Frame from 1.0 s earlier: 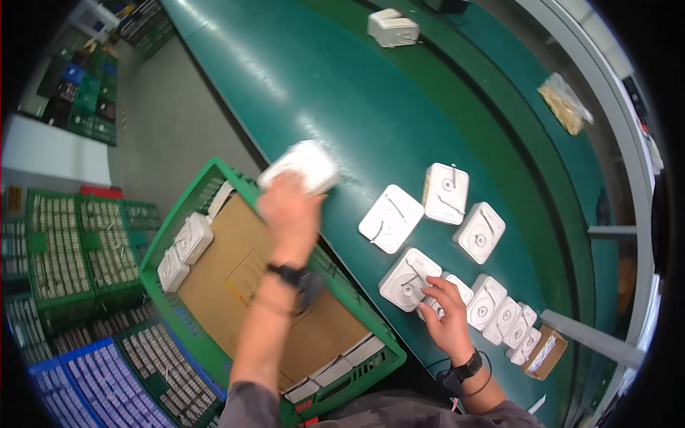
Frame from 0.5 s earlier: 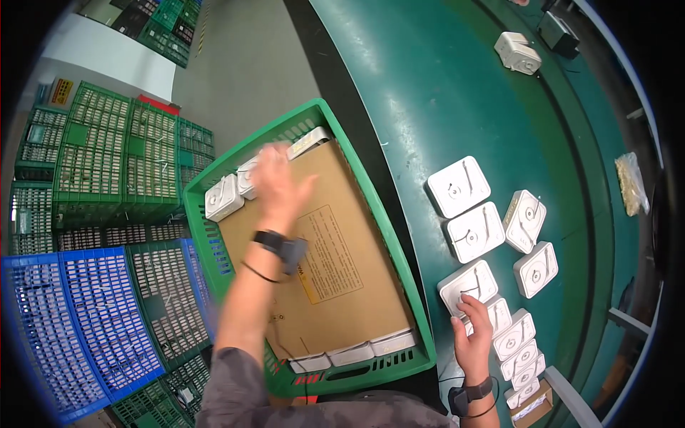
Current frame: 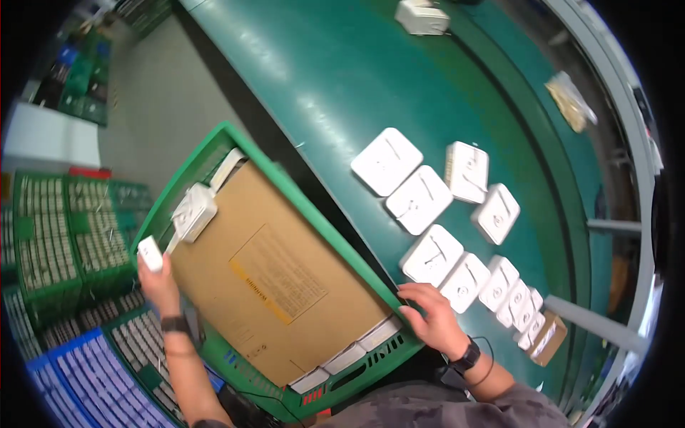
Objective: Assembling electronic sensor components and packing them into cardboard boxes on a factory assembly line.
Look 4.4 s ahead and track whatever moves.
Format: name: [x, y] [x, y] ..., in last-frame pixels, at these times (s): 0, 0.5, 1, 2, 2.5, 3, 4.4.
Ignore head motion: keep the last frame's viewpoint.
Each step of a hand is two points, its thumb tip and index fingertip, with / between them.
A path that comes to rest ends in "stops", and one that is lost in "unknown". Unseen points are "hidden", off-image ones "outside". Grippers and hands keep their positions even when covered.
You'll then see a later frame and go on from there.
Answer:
white square electronic device: [151, 255] [343, 121] [360, 133] stops
white square electronic device: [194, 212] [194, 212] [206, 201] [520, 230] [498, 225] [511, 232] [498, 225]
brown cardboard sheet: [273, 276] [273, 276] [273, 276] [273, 276] [258, 298] [173, 341] [308, 37]
left hand: [169, 254]/[144, 248] [383, 125]/[349, 99] [217, 194]/[173, 209] [265, 315]/[228, 322] [236, 346]/[230, 346] [122, 374]/[118, 353] [276, 94]/[262, 89]
right hand: [405, 310]/[404, 296] [434, 327]/[434, 313] [439, 316]/[439, 304] [537, 240]/[528, 236] [509, 244]/[513, 241] [521, 253]/[525, 247] [507, 388]/[513, 383]

